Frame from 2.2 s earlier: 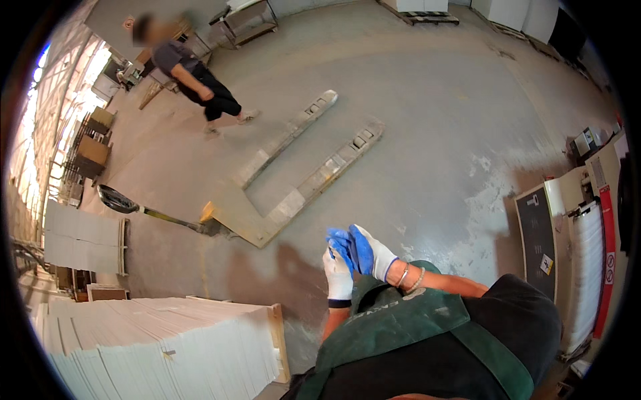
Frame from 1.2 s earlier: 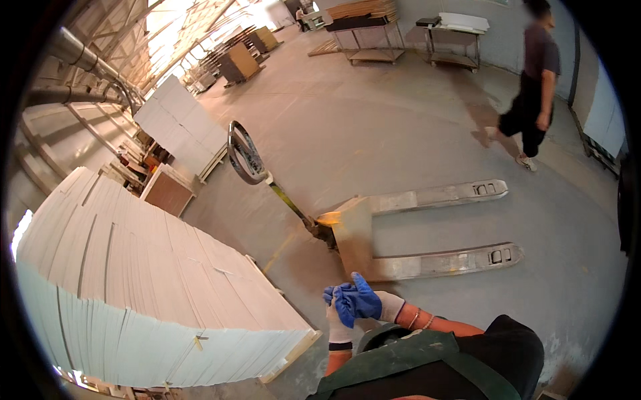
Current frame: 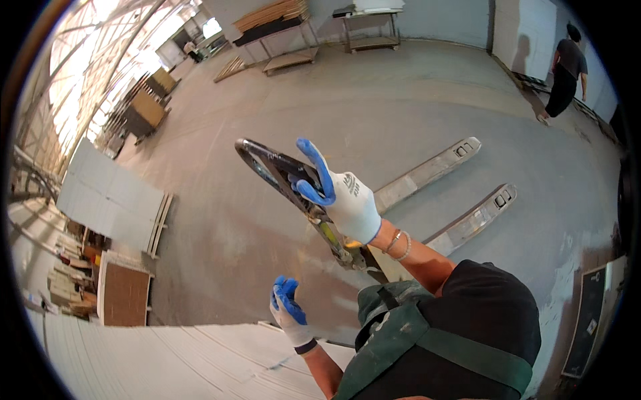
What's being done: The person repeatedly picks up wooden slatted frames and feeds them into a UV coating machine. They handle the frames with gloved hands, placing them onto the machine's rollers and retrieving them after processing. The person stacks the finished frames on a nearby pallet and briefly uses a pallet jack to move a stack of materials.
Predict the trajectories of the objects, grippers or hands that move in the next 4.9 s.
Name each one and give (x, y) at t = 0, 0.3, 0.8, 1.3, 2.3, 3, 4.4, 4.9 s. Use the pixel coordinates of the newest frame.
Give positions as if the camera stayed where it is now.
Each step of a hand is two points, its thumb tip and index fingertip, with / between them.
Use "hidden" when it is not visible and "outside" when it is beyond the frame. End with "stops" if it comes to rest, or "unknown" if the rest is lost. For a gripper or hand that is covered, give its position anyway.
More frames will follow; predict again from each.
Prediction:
manual pallet jack: (373, 248) (348, 224) (356, 202) (360, 207) (340, 202) (348, 201) (362, 176) (360, 170)
left hand: (276, 288)/(282, 277) (249, 229)/(241, 218) (239, 191)/(241, 185) (247, 183)/(253, 179) (266, 148)/(269, 141) (284, 136)/(288, 127) (344, 85)/(347, 86) (367, 91)/(371, 91)
right hand: (304, 186)/(309, 146) (308, 188)/(316, 146) (342, 134)/(354, 101) (328, 119)/(339, 93) (348, 123)/(347, 111) (357, 127)/(359, 121) (375, 120)/(380, 113) (373, 131)/(378, 126)

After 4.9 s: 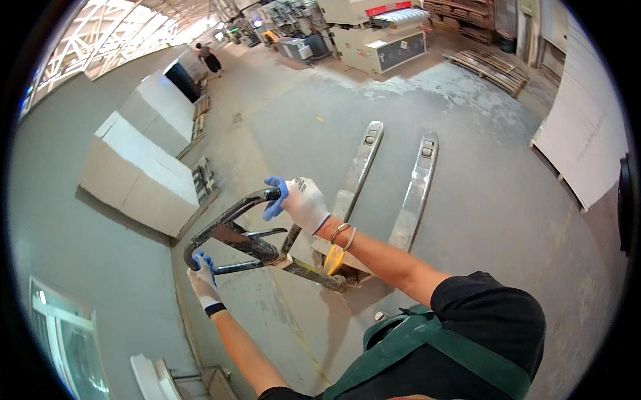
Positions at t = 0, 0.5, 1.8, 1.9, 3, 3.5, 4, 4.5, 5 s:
manual pallet jack: (343, 260) (333, 268) (306, 252) (304, 251) (326, 215) (356, 200) (369, 188) (384, 173) (392, 179)
left hand: (197, 258)/(199, 256) (195, 234)/(201, 233) (217, 177)/(222, 170) (212, 176)/(218, 171) (280, 160)/(285, 155) (305, 140)/(309, 139) (338, 123)/(341, 122) (385, 119)/(386, 121) (376, 125)/(378, 129)
right hand: (276, 194)/(266, 187) (268, 200)/(261, 192) (251, 194)/(255, 193) (248, 193)/(250, 193) (315, 178)/(318, 179) (339, 175)/(341, 174) (353, 176)/(355, 177) (377, 174)/(380, 170) (390, 176)/(391, 171)

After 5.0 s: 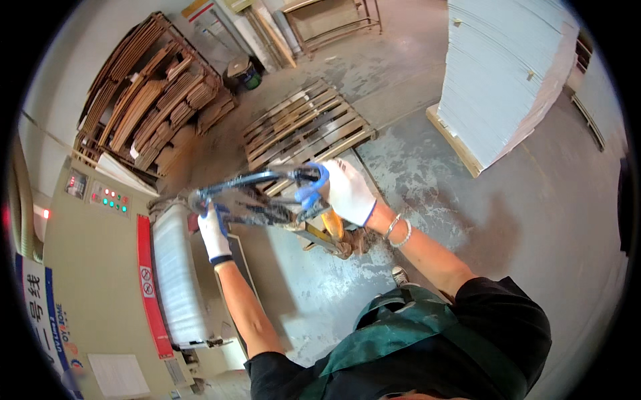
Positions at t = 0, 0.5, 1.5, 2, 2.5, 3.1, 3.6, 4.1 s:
manual pallet jack: (333, 220) (335, 210) (280, 185) (314, 177) (329, 164) (339, 167) (352, 180) (370, 186)
left hand: (206, 199)/(219, 204) (225, 198)/(231, 198) (204, 202)/(202, 196) (215, 159)/(223, 166) (350, 326)/(340, 314) (392, 343)/(385, 340) (402, 362)/(396, 356) (415, 325)/(411, 316)
right hand: (316, 182)/(303, 176) (316, 143)/(307, 128) (293, 143)/(305, 138) (312, 85)/(310, 88) (419, 253)/(412, 246) (426, 276)/(429, 275) (424, 289)/(426, 281) (429, 305)/(429, 299)

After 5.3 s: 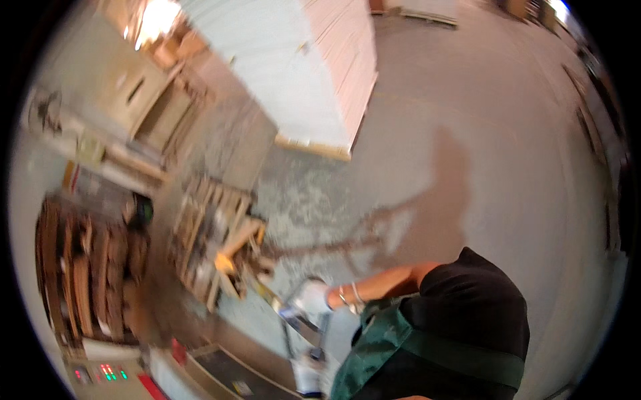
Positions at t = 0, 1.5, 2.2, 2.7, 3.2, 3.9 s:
manual pallet jack: (236, 262) (219, 282) (212, 285) (215, 287) (213, 286) (216, 293)
left hand: (324, 356)/(317, 353) (356, 355)/(351, 351) (348, 363)/(337, 357) (361, 364)/(358, 360) (363, 369)/(358, 364) (371, 376)/(364, 372)
right hand: (298, 308)/(303, 307) (343, 320)/(333, 327) (325, 314)/(307, 320) (343, 323)/(330, 324) (350, 327)/(339, 330) (337, 323)/(318, 329)

